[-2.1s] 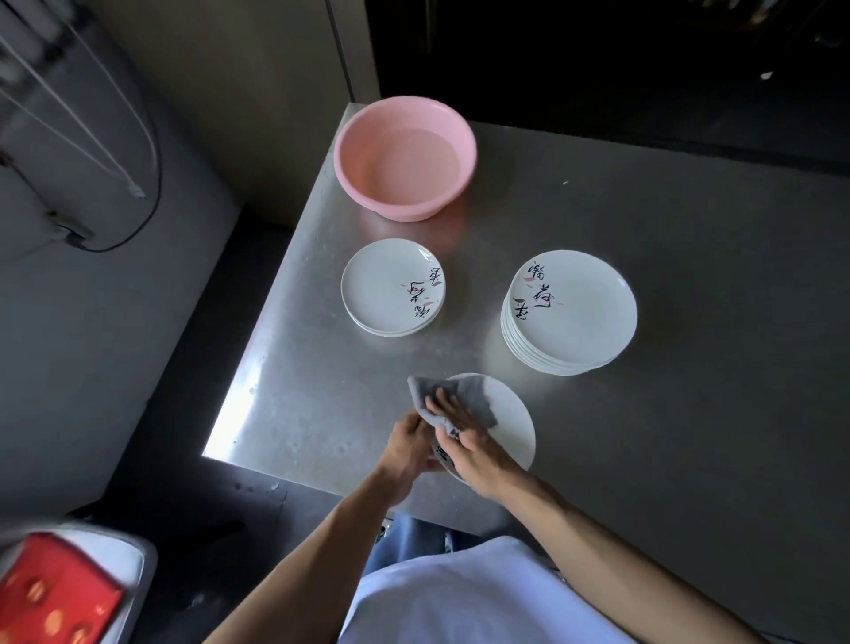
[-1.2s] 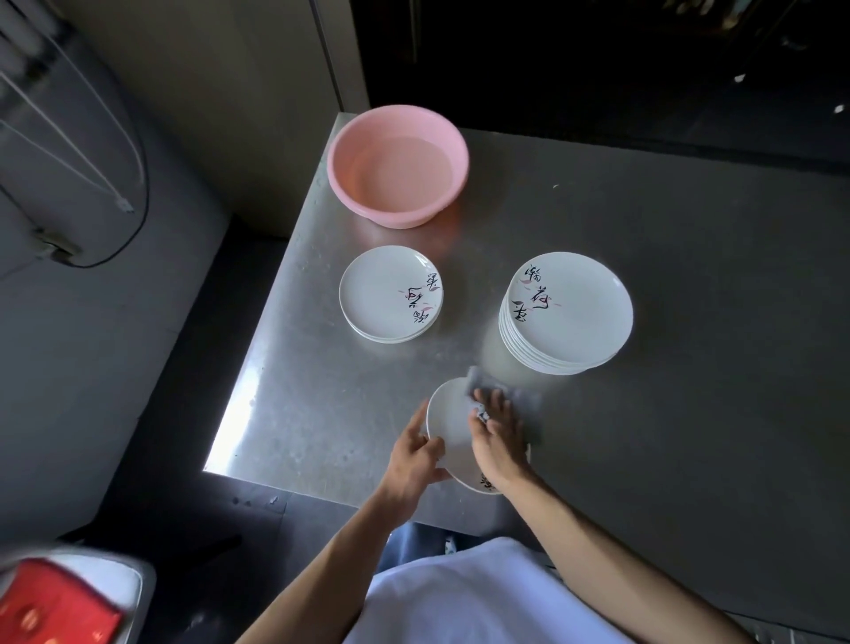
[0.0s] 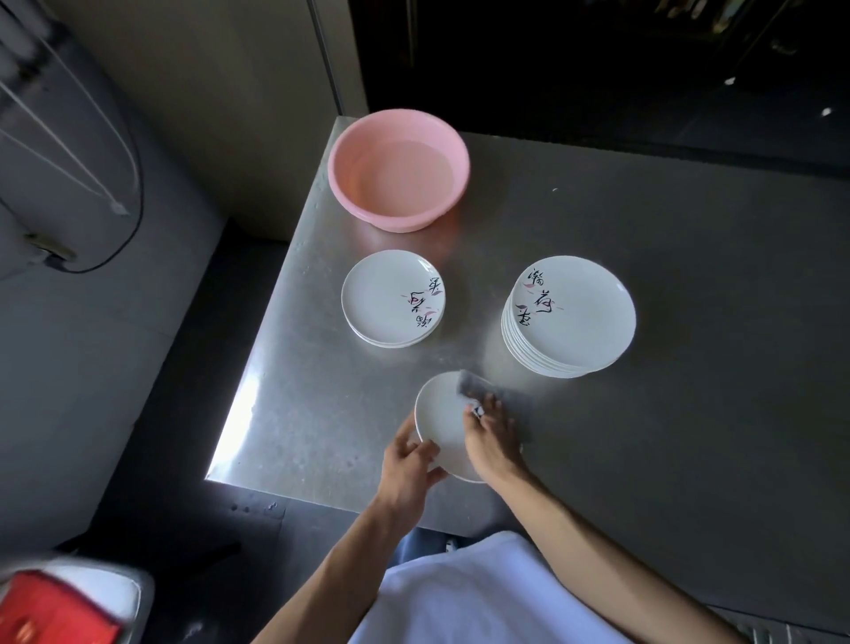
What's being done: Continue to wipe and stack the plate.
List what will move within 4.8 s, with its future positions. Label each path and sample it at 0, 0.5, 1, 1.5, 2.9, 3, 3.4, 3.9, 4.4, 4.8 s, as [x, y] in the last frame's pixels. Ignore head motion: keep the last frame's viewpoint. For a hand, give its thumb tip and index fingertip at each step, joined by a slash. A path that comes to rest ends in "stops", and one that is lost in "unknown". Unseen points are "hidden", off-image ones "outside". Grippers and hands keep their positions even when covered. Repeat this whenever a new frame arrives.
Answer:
gray cloth: [489, 398] [456, 396] [437, 399] [457, 395] [479, 417] [454, 420] [471, 397] [523, 387] [465, 429] [450, 399]
white plate with calligraphy: [464, 426] [472, 432] [457, 421] [467, 430] [452, 422] [459, 419] [458, 390] [454, 427] [461, 429] [471, 440]
left hand: [431, 455]/[440, 419] [449, 456]/[459, 424] [433, 429]/[416, 432] [439, 455]/[448, 418] [416, 418]/[411, 402] [420, 412]/[424, 383] [425, 387]/[424, 374] [403, 422]/[413, 422] [420, 418]/[428, 426] [445, 435]/[457, 424]
right hand: [471, 407]/[485, 394] [443, 416]/[439, 396] [436, 422]/[425, 405] [448, 415]/[442, 394] [470, 438]/[468, 414] [439, 461]/[437, 413] [467, 412]/[464, 390] [520, 380]/[506, 402] [452, 463]/[442, 428] [433, 423]/[424, 398]

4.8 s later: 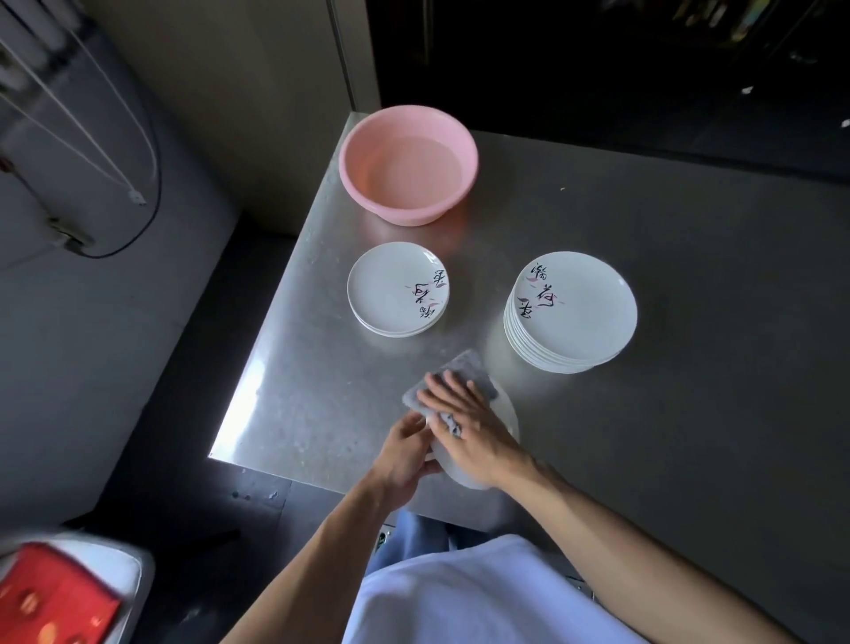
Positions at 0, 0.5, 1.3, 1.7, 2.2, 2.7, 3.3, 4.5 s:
gray cloth: [449, 386] [496, 375] [504, 378] [495, 376] [494, 365] [449, 378] [486, 361] [491, 372]
white plate with calligraphy: [469, 429] [469, 424] [465, 412] [462, 417] [464, 401] [469, 417] [465, 405] [462, 410]
left hand: [443, 422]/[455, 412] [445, 422]/[451, 412] [438, 413]/[446, 405] [442, 405]/[453, 403] [450, 407]/[453, 395] [450, 410]/[461, 403] [440, 397]/[451, 392] [442, 411]/[442, 400]
right hand: [431, 408]/[424, 385] [486, 371]/[487, 357] [491, 376]/[497, 363] [481, 371]/[479, 351] [485, 367]/[483, 346] [450, 403]/[434, 383] [478, 361]/[471, 338] [489, 374]/[486, 360]

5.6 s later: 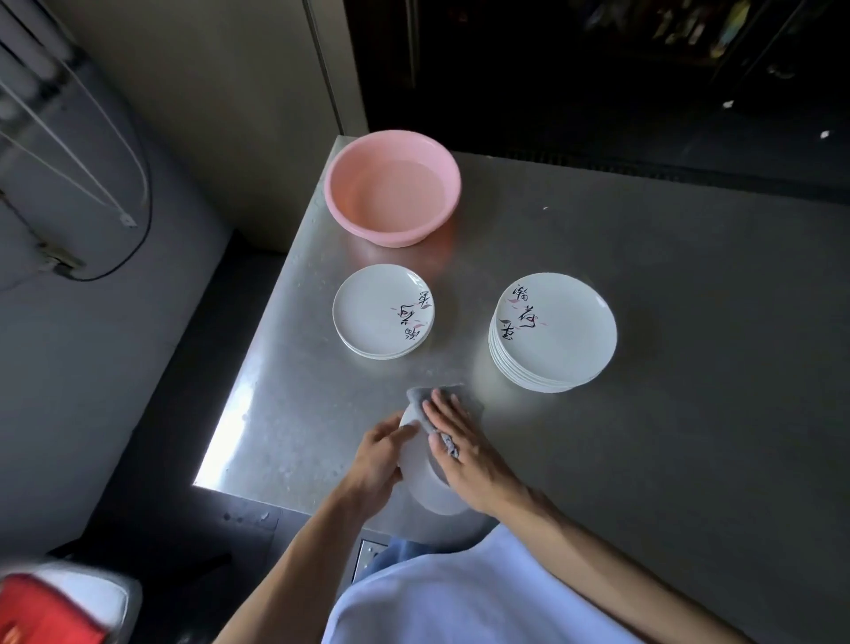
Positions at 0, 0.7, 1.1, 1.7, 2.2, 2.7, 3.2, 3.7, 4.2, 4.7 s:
gray cloth: [438, 409] [490, 395] [489, 390] [441, 407] [465, 427] [473, 423] [476, 427] [454, 372] [430, 303] [448, 330]
white plate with calligraphy: [441, 453] [449, 427] [435, 448] [380, 390] [461, 317] [542, 316] [548, 324] [555, 327] stops
white plate with calligraphy: [382, 309] [382, 309] [382, 309] [382, 309] [382, 309] [382, 309] [382, 309] [382, 309] [383, 310] [397, 337]
left hand: [421, 429]/[433, 423] [397, 391]/[413, 396] [380, 428]/[395, 426] [320, 386]/[338, 376] [403, 309]/[414, 302] [486, 293]/[495, 294] [490, 311]/[506, 310] [410, 314]/[402, 301] [335, 311]/[347, 310] [347, 310]/[355, 314]
right hand: [432, 429]/[430, 400] [474, 394]/[473, 386] [486, 388]/[469, 379] [438, 428]/[431, 403] [473, 415]/[467, 422] [484, 409]/[497, 431] [486, 397]/[498, 423] [472, 349]/[461, 361] [428, 294]/[422, 287] [453, 321]/[437, 326]

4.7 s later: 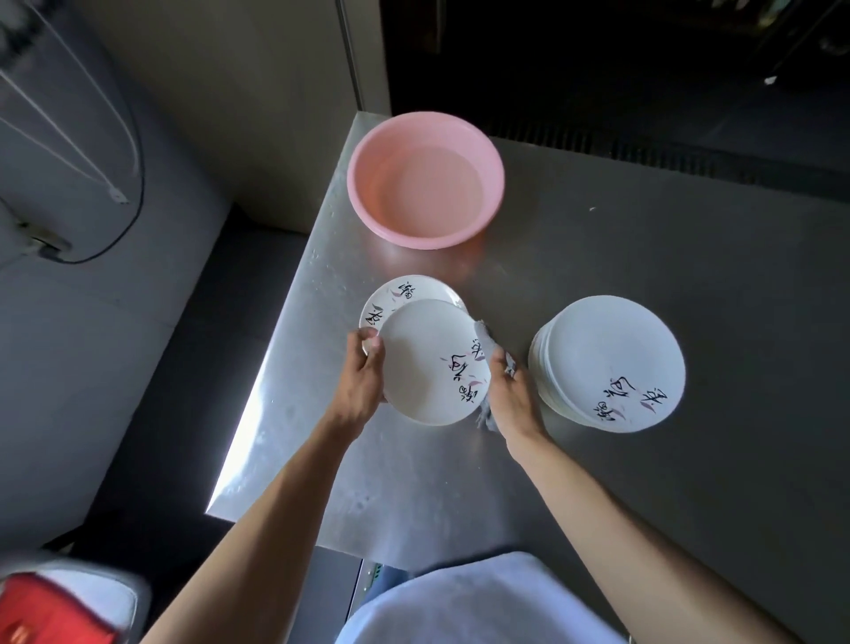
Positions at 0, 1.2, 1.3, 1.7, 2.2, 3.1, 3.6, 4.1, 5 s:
gray cloth: [491, 359] [497, 446] [540, 447] [533, 450] [485, 448] [481, 463] [520, 452] [467, 453] [474, 447]
white plate with calligraphy: [432, 363] [513, 489] [509, 491] [496, 469] [509, 489] [502, 500] [504, 500] [491, 491] [497, 475]
left hand: [379, 334]/[387, 337] [464, 463]/[482, 454] [459, 463]/[476, 450] [450, 472]/[454, 473] [479, 503]/[489, 462] [463, 508]/[477, 484] [465, 508]/[472, 478] [464, 486]/[450, 490] [466, 491]/[457, 481]
right hand: [499, 350]/[478, 352] [490, 469]/[487, 439] [511, 462]/[517, 437] [509, 458]/[517, 437] [477, 472]/[469, 441] [481, 493]/[476, 460] [498, 470]/[506, 444] [464, 475]/[451, 443] [476, 469]/[471, 445]

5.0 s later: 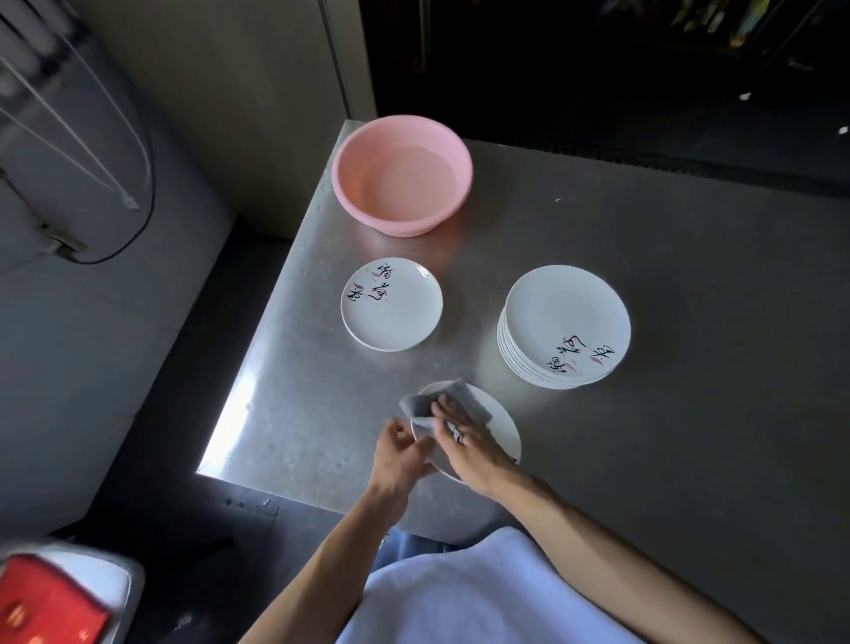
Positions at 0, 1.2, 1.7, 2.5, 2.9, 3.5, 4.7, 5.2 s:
gray cloth: [442, 405] [480, 400] [477, 407] [475, 365] [521, 386] [492, 405] [477, 388] [433, 393]
white plate with calligraphy: [465, 433] [452, 425] [457, 434] [456, 387] [446, 427] [462, 429] [456, 430] [449, 440]
left hand: [433, 443]/[426, 436] [426, 441]/[432, 410] [422, 431]/[425, 408] [417, 371]/[421, 375] [398, 406]/[412, 414] [428, 406]/[442, 408] [439, 416]/[453, 413] [431, 414]/[443, 407]
right hand: [443, 422]/[441, 406] [459, 410]/[471, 395] [451, 427]/[465, 407] [468, 386]/[467, 375] [520, 382]/[506, 413] [470, 412]/[476, 391] [459, 390]/[462, 367] [433, 409]/[423, 381]

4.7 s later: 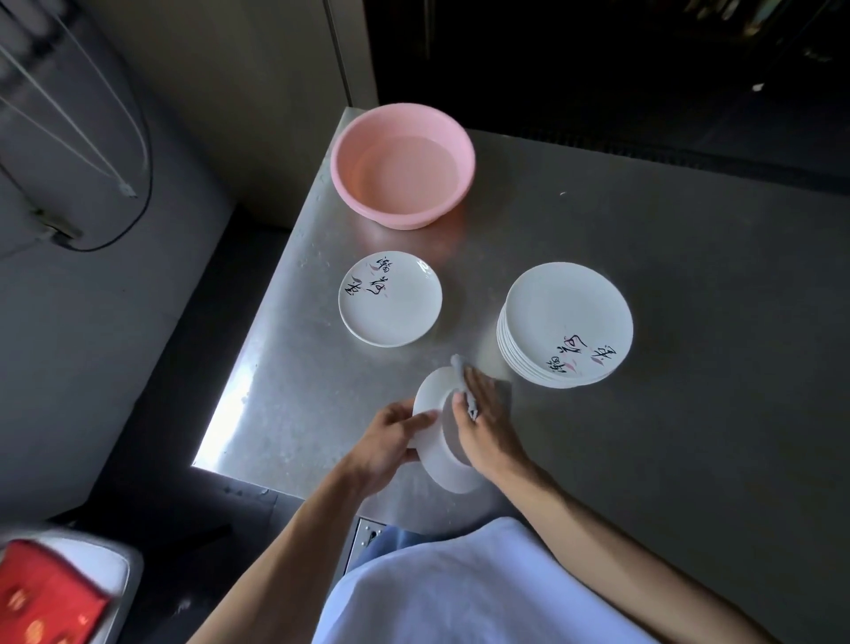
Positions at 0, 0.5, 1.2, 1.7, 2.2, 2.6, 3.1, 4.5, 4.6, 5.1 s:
gray cloth: [475, 386] [430, 391] [466, 382] [440, 397] [446, 393] [445, 419] [502, 397] [486, 426] [486, 425] [490, 419]
white plate with calligraphy: [453, 429] [446, 439] [442, 425] [453, 430] [449, 438] [433, 423] [449, 436] [550, 315] [556, 315] [559, 312]
left hand: [436, 415]/[450, 411] [428, 413]/[440, 405] [423, 421]/[434, 400] [429, 428]/[438, 412] [429, 427]/[440, 415] [414, 404]/[421, 394] [398, 403]/[415, 407] [500, 280]/[513, 281] [507, 279]/[519, 281] [510, 286]/[513, 298]
right hand: [457, 388]/[460, 365] [429, 407]/[420, 379] [454, 394]/[460, 368] [436, 429]/[428, 398] [443, 407]/[440, 381] [437, 461]/[446, 409] [484, 393]/[484, 390] [496, 423]/[493, 446] [494, 423]/[494, 450] [499, 408]/[506, 436]

